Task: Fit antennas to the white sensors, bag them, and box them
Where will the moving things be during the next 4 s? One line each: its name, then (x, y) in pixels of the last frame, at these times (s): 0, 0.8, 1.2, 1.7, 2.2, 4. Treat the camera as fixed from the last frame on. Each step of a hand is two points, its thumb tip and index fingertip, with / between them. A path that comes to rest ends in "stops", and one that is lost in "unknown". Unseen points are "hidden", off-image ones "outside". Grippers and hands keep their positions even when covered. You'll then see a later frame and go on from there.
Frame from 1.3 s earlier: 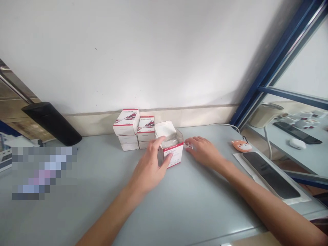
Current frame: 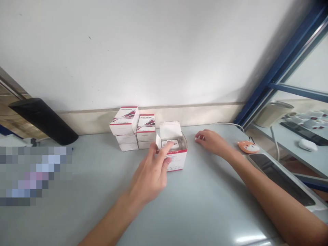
white and red detector box: (174, 153) (179, 152) (176, 152) (172, 153) (172, 155) (157, 121)
small red and white packet: (200, 137) (186, 147) hidden hidden hidden hidden
left hand: (165, 158)/(173, 145) (173, 165)/(183, 149) (172, 163)/(180, 147) (167, 156)/(164, 137) (166, 155)/(170, 143) unknown
right hand: (197, 138)/(196, 138) (201, 146)/(185, 150) (195, 144)/(186, 146) (183, 147)/(181, 133) (182, 149)/(179, 139) (169, 138)/(172, 120)

